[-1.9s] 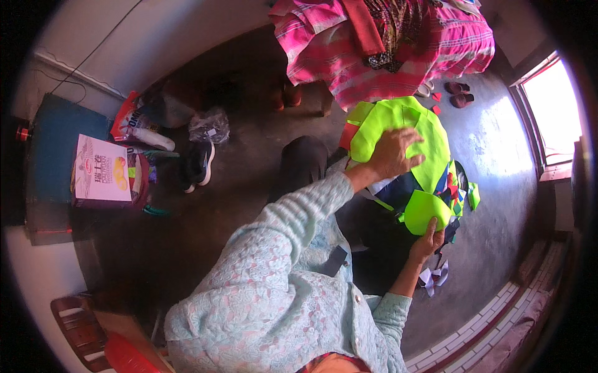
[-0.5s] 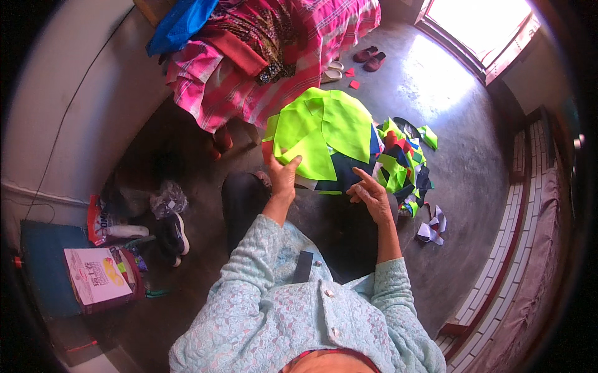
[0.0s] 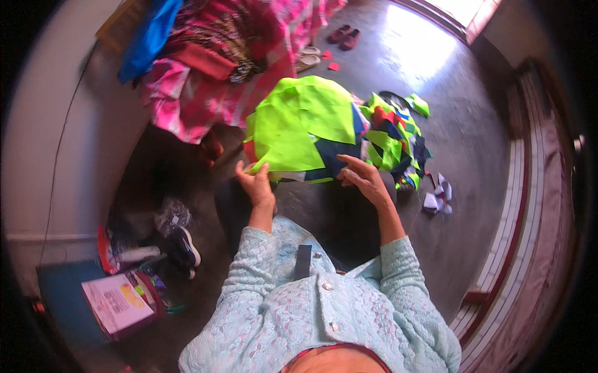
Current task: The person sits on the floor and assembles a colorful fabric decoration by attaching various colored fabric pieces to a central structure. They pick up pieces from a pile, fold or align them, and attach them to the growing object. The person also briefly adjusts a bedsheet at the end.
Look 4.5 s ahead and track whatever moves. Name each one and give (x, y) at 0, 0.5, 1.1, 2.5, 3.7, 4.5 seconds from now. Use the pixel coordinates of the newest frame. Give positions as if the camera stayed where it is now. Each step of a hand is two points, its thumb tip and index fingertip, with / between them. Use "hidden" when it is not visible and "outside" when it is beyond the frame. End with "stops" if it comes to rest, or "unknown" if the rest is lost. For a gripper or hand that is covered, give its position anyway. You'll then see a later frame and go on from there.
large neon green fabric piece: hidden (388, 153) (388, 153) (405, 140) (327, 145) (319, 148)
left hand: (263, 165)/(241, 161) (311, 139)/(301, 120) (308, 144)/(302, 124) (319, 143)/(309, 123) (308, 141)/(304, 134) (323, 143)/(316, 120)
right hand: (345, 171)/(339, 158) (353, 171)/(346, 157) (399, 167)/(404, 162) (422, 137)/(418, 135) (360, 136)/(360, 133) (365, 140)/(382, 127)

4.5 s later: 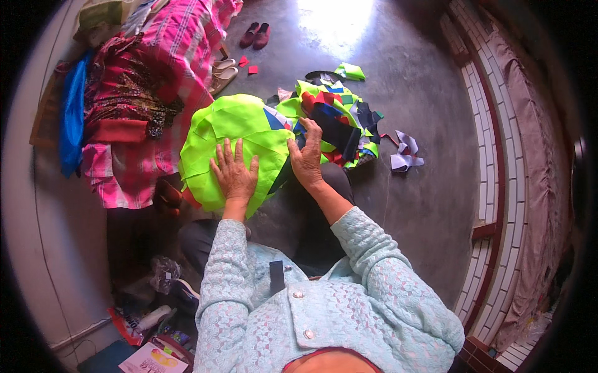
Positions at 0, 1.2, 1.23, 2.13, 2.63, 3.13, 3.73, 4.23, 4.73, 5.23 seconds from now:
dark navy fabric piece: (335, 131) (335, 131) (335, 131) (380, 98) (299, 103) (276, 151) (265, 187) (281, 172) (268, 185) (231, 134)
left hand: (255, 158)/(239, 140) (250, 167)/(234, 147) (251, 167)/(234, 147) (257, 161)/(240, 142) (257, 153)/(237, 140) (257, 189)/(277, 175) (257, 197)/(253, 182) (277, 192)/(280, 176) (250, 190)/(250, 176) (197, 152)/(192, 143)
right hand: (292, 140)/(304, 120) (350, 159)/(359, 157) (349, 159)/(358, 157) (401, 106)/(396, 103) (363, 107)/(335, 92) (321, 145)/(296, 139) (274, 186)/(277, 161) (287, 175)/(287, 158) (295, 170)/(291, 164) (266, 91)/(263, 94)

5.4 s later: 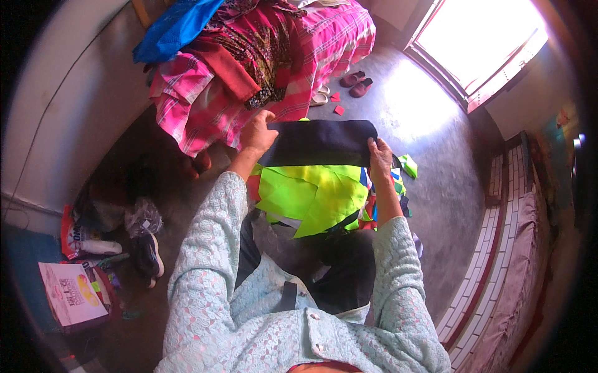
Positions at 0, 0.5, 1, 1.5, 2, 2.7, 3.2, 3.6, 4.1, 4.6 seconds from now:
basket of colorful fabric scraps: (378, 198) (378, 198) (378, 198) (378, 198) (378, 198) (402, 188) (399, 191) (395, 205) (377, 239) (391, 233)
triangular neon green fabric piece: hidden hidden hidden hidden hidden hidden hidden hidden (355, 265) (374, 246)
left hand: (275, 135)/(271, 121) (313, 166)/(309, 144) (308, 165)/(309, 143) (302, 164)/(307, 143) stops
right hand: (369, 140)/(366, 140) (364, 139)/(368, 132) (402, 223)/(402, 221) (365, 246)/(364, 244) (354, 243)/(359, 247) (351, 239)/(347, 241) (361, 236)/(362, 239) (382, 249)/(383, 252) (361, 287)/(360, 290) (372, 241)/(376, 234)

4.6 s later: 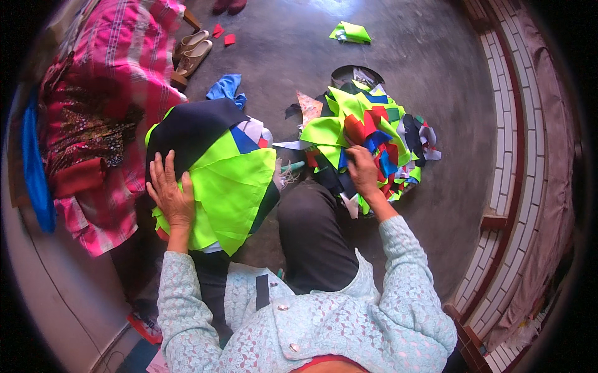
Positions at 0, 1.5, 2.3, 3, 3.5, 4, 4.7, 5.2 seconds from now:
triangular neon green fabric piece: (360, 163) (358, 126) (208, 146) (207, 154) stops
red fabric strip: (359, 127) (359, 127) (359, 127) (359, 127) (361, 129) (373, 135) (350, 156) (355, 156)
blue fabric piece: (377, 140) (377, 140) (377, 140) (377, 140) (377, 140) (377, 140) (377, 140) (380, 154)
left hand: (186, 174)/(170, 152) (196, 162)/(177, 143) (199, 162)/(179, 142) (191, 165)/(174, 146) stops
right hand: (353, 162)/(352, 150) (385, 127)/(370, 117) (235, 196)/(218, 158) (309, 130)/(308, 118) (361, 143)/(370, 127) (382, 145)/(386, 141) (355, 172)/(369, 163) (371, 175)/(376, 167)

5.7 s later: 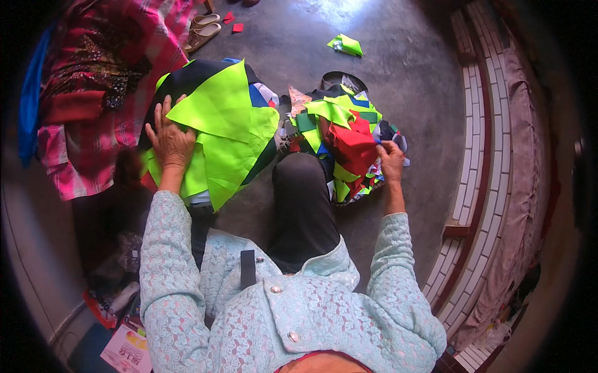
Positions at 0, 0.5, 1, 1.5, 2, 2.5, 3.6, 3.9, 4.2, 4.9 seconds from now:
red fabric strip: (353, 147) (388, 120) (328, 162) (303, 175) (308, 171) (314, 184) (311, 199) (304, 201) (290, 191) (103, 262)
blue fabric piece: (378, 145) (394, 120) (323, 159) (326, 180) (322, 181) (338, 181) (331, 180) (327, 180) (337, 180) (323, 187)
right hand: (378, 146)/(380, 144) (428, 123)/(426, 118) (348, 156)/(346, 145) (310, 183)/(313, 180) (303, 204)/(302, 202) (330, 194)/(338, 189) (329, 198)/(329, 191) (343, 193)/(340, 189) (359, 185)/(354, 184) (337, 194)/(338, 189)

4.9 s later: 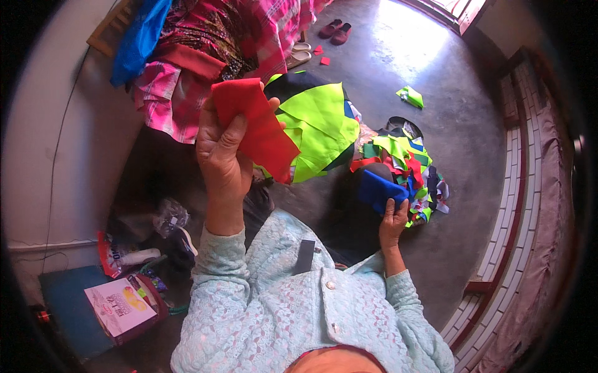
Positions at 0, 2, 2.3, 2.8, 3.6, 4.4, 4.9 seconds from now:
red fabric strip: (257, 126) (274, 127) (274, 129) (276, 130) (270, 131) (279, 141) (272, 123)
left hand: (243, 114)/(232, 87) (277, 157)/(272, 152) (279, 163)/(276, 152) (277, 155)/(271, 152) (294, 162)/(292, 156) (261, 100)/(262, 93) (264, 68)/(260, 64)

